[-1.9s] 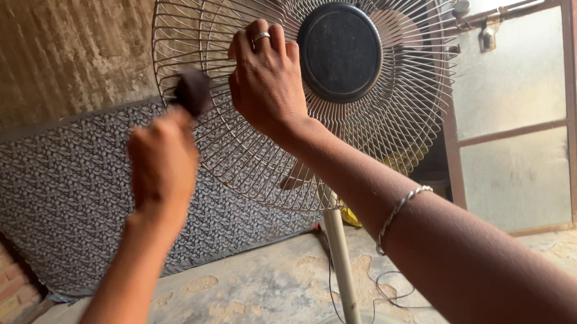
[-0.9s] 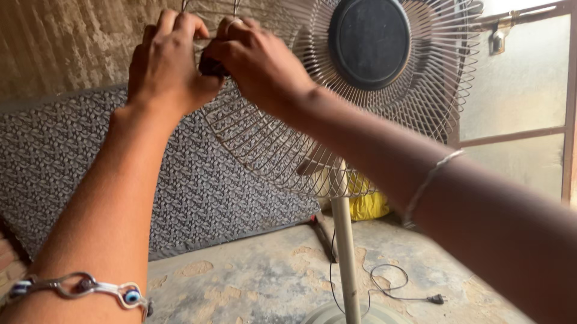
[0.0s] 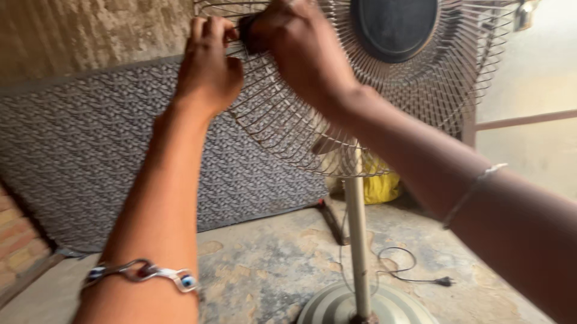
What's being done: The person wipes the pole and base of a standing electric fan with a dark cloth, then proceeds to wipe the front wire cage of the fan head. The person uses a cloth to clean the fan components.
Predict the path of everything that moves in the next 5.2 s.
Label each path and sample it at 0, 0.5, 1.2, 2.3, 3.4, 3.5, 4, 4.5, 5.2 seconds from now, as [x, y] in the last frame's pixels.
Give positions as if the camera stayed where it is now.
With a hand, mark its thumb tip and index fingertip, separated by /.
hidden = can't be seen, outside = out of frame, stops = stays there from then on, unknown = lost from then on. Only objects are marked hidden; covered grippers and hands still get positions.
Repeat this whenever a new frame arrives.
dark cloth: [253, 32] [282, 27] [294, 30] [269, 53] [241, 71] [231, 80] [277, 55] [314, 46] [294, 63]
left hand: [226, 60]/[229, 32] [226, 60]/[235, 23] [209, 62]/[216, 8] [220, 92]/[222, 46] [240, 105]/[224, 44] [229, 105]/[228, 50] [233, 127]/[236, 83] [240, 124]/[229, 85] [247, 123]/[241, 87]
right hand: [266, 34]/[250, 35] [291, 32]/[276, 23] [303, 31]/[290, 25] [287, 59]/[265, 58] [230, 90]/[209, 84] [238, 93]/[215, 86] [292, 65]/[277, 59] [320, 64]/[308, 59] [302, 77]/[294, 73]

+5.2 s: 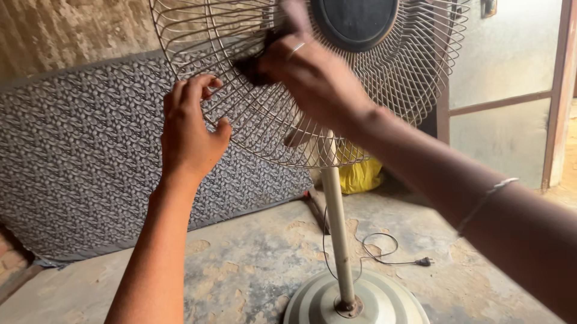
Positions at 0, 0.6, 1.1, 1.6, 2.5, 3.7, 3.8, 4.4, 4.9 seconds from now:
dark cloth: [266, 56] [250, 70] [243, 99] [272, 68] [267, 78] [283, 72] [282, 69] [284, 60] [276, 92]
left hand: [224, 120]/[215, 84] [226, 121]/[218, 81] [216, 134]/[205, 94] [234, 136]/[225, 105] [255, 137]/[230, 100] [251, 136]/[229, 96] [251, 134]/[228, 94] [261, 137]/[223, 87] [254, 138]/[232, 105]
right hand: [276, 69]/[267, 66] [249, 95]/[232, 86] [245, 126]/[223, 112] [277, 90]/[253, 73] [260, 109]/[250, 108] [275, 94]/[260, 79] [274, 90]/[264, 80] [287, 79]/[275, 68] [284, 118]/[259, 104]

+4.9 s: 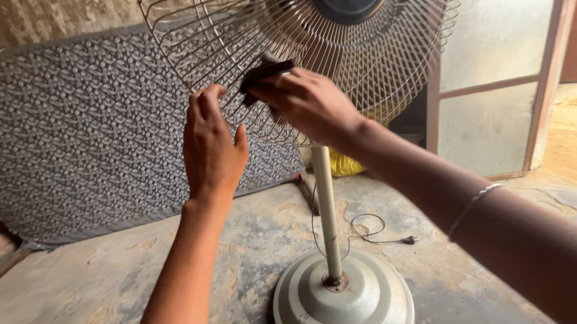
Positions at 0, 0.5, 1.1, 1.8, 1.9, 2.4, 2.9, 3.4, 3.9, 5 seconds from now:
dark cloth: [264, 77] [263, 74] [266, 85] [252, 93] [267, 83] [270, 102] [279, 78] [300, 45] [316, 54] [336, 59]
left hand: [242, 124]/[220, 90] [230, 134]/[222, 90] [257, 147]/[249, 110] [239, 142]/[239, 118] [244, 139]/[241, 112] [257, 145]/[248, 120] [278, 157]/[253, 117] [274, 157]/[250, 116] [261, 127]/[259, 108] [292, 124]/[260, 69]
right hand: [272, 104]/[247, 90] [268, 108]/[257, 94] [271, 104]/[257, 89] [261, 112]/[245, 105] [273, 100]/[261, 97] [270, 124]/[253, 114] [281, 96]/[274, 87] [302, 51]/[295, 49] [304, 75]/[299, 71] [324, 82]/[311, 72]

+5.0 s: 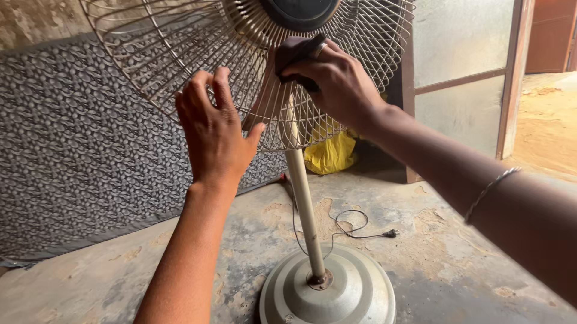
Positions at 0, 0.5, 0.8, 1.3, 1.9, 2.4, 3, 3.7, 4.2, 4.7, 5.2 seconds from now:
dark cloth: [298, 58] [310, 86] [311, 112] [308, 80] [325, 39] [329, 106] [275, 53] outside outside outside outside
left hand: [262, 124]/[223, 70] [259, 131]/[224, 72] [252, 126]/[218, 74] [255, 63]/[219, 31] [241, 61]/[224, 36] [224, 50]/[202, 26] [205, 5]/outside [205, 8]/outside outside outside outside
right hand: [288, 80]/[274, 72] [311, 103]/[295, 96] [309, 124]/[290, 112] [302, 85]/[311, 76] [325, 33]/[337, 30] [328, 100]/[333, 99] [252, 63]/[257, 49] outside outside outside outside

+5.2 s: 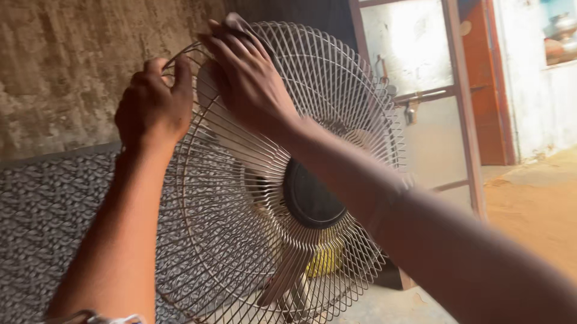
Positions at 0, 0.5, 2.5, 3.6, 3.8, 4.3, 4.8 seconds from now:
dark cloth: [234, 34] [228, 53] [229, 60] [211, 81] [208, 85] [214, 78] [201, 98]
left hand: [186, 59]/[165, 61] [182, 60]/[163, 65] [187, 58]/[160, 60] [167, 67]/[163, 77] [169, 68]/[162, 78] [180, 88]/[167, 64] [171, 87]/[162, 63]
right hand: [210, 66]/[204, 30] [192, 64]/[194, 21] [232, 53]/[233, 59] unknown

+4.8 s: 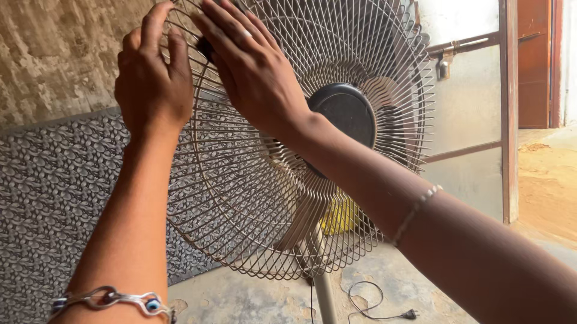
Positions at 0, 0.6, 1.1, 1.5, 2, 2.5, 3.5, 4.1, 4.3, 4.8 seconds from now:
dark cloth: [209, 47] [228, 32] [212, 58] [281, 104] [167, 54] [260, 106] [284, 120] [211, 111] [271, 120] [195, 112]
left hand: [175, 34]/[163, 4] [166, 33]/[159, 7] [153, 48]/[156, 32] [153, 45]/[135, 40] [133, 63]/[144, 61] [134, 66]/[142, 63] [151, 93]/[151, 69] [139, 101]/[147, 73] [136, 102]/[146, 72] [139, 104]/[151, 78]
right hand: [211, 54]/[197, 11] [226, 46]/[205, 8] [217, 87]/[193, 55] [287, 122]/[269, 96] [163, 89]/[138, 52] [264, 130]/[244, 101] [283, 138]/[259, 118] [209, 142]/[193, 127] [261, 141]/[238, 128] [195, 149]/[172, 132]

